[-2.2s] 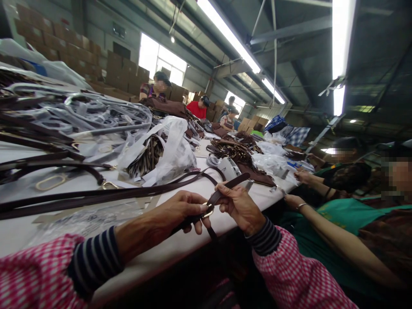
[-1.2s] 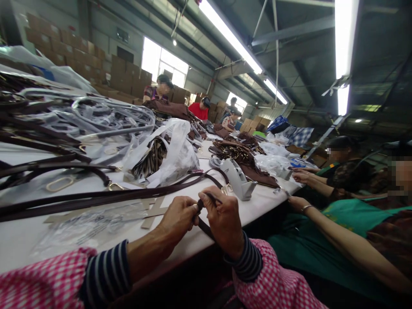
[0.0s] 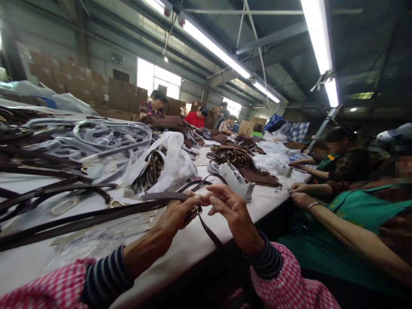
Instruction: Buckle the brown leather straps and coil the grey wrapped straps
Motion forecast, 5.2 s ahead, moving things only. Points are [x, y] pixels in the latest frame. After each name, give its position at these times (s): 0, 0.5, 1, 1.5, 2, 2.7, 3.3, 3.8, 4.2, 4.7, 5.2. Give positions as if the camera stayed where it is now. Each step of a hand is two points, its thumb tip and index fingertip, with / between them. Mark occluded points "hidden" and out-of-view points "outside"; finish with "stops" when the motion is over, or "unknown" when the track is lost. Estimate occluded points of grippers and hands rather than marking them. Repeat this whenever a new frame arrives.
brown leather strap with gold buckle: [196, 209] [192, 208] [193, 208] [184, 206] [188, 212] [204, 209] [199, 202] [200, 204] [194, 202] [212, 215] [203, 234]
left hand: [203, 195]/[199, 206] [192, 198]/[186, 203] [201, 192]/[189, 203] [193, 186]/[183, 203] [196, 193]/[184, 194] [202, 223]/[206, 215] [200, 208]/[199, 201] [204, 212]/[202, 204] [207, 212]/[203, 202] [206, 210]/[196, 213] [202, 232]/[185, 240]
right hand: [208, 199]/[205, 192] [196, 215]/[195, 219] [197, 215]/[196, 215] [193, 215]/[182, 212] [178, 239]/[173, 241] [201, 188]/[203, 189] [212, 199]/[219, 209] [210, 200]/[219, 213] [202, 194]/[200, 203] [202, 222]/[204, 214] [189, 239]/[192, 235]

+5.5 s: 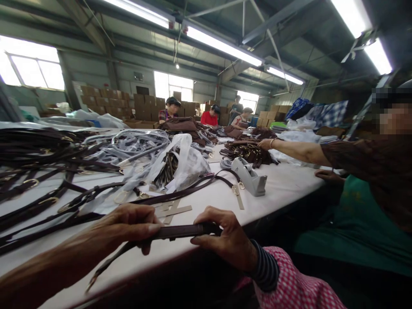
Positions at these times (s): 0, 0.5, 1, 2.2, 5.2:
long brown leather strap with holes: [148, 202] [148, 202] [169, 195] [188, 189] [158, 250]
right hand: [189, 243]/[193, 231] outside [216, 281]/[221, 285] [215, 158]/[214, 160] unknown

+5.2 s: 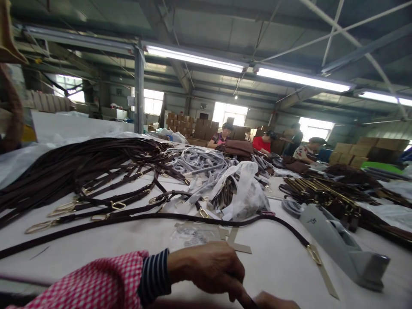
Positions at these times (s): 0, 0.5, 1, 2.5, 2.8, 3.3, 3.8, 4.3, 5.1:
long brown leather strap with holes: [248, 302] [247, 275] [246, 256] [265, 252] [274, 238] [274, 237] [275, 238] [278, 239] [288, 248]
short brown strap with gold buckle: hidden [167, 197] [172, 167] [227, 194] [252, 202] [255, 218] [254, 245] [260, 254] [257, 260]
left hand: outside/[230, 300] [179, 193]/[178, 190] [179, 160]/[176, 155] [236, 202]/[230, 201] [269, 209]/[265, 209] [279, 215]/[278, 220] [285, 243]/[279, 243] [286, 256]/[272, 255] [287, 251]/[291, 266]

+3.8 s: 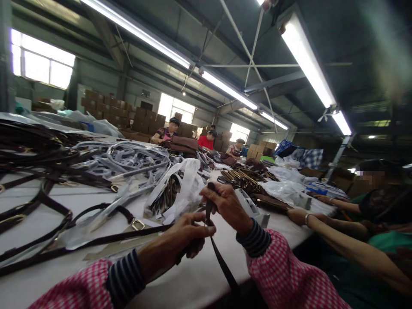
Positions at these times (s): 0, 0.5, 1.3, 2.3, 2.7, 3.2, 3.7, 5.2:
long brown leather strap with holes: [210, 228] [212, 228] [220, 232] [218, 231] [226, 244] [216, 243] [212, 243] [218, 250]
short brown strap with gold buckle: [192, 243] [197, 249] [195, 256] [201, 243] [206, 243] [202, 238] [202, 238] [207, 248]
left hand: [217, 230]/[213, 231] [218, 241]/[208, 244] [219, 236]/[222, 247] [216, 247]/[216, 234] [215, 251]/[213, 245] [212, 252]/[214, 238] [217, 254]/[216, 243] [216, 251]/[200, 258]
right hand: [201, 188]/[203, 198] [216, 209]/[213, 216] [225, 213]/[222, 219] [224, 212]/[223, 211] [229, 217]/[229, 234] [220, 238]/[227, 250] [214, 234]/[220, 252] [207, 254]/[210, 250]

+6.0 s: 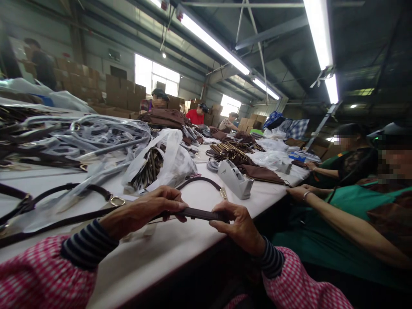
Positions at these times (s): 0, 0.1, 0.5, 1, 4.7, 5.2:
long brown leather strap with holes: [201, 215] [201, 215] [200, 298] hidden hidden hidden
short brown strap with gold buckle: [169, 214] [169, 214] [128, 308] hidden hidden hidden
long brown leather strap with holes: [97, 215] [97, 215] [97, 215] [127, 208] hidden hidden
right hand: [210, 222]/[213, 218] [209, 224]/[212, 220] [220, 302]/[218, 303] outside unknown

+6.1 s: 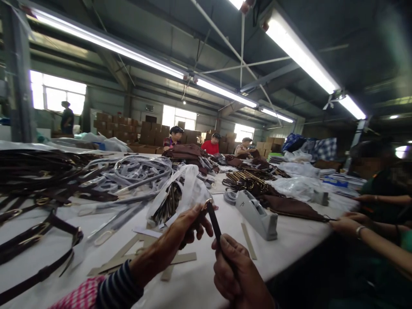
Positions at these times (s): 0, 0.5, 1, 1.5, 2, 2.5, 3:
short brown strap with gold buckle: [198, 219] [192, 225] [191, 230] [199, 234] [203, 248] [203, 278] [204, 276]
left hand: [204, 206]/[214, 219] [209, 204]/[213, 209] [203, 201]/[209, 205] [217, 223]/[218, 226] [225, 242]/[221, 249] [233, 269]/[224, 279] [229, 265]/[221, 268]
right hand: [222, 238]/[216, 248] [224, 225]/[223, 236] [220, 237]/[215, 248] [221, 222]/[217, 221] [207, 235]/[207, 231] [239, 191]/[238, 198] [239, 207]/[235, 217]

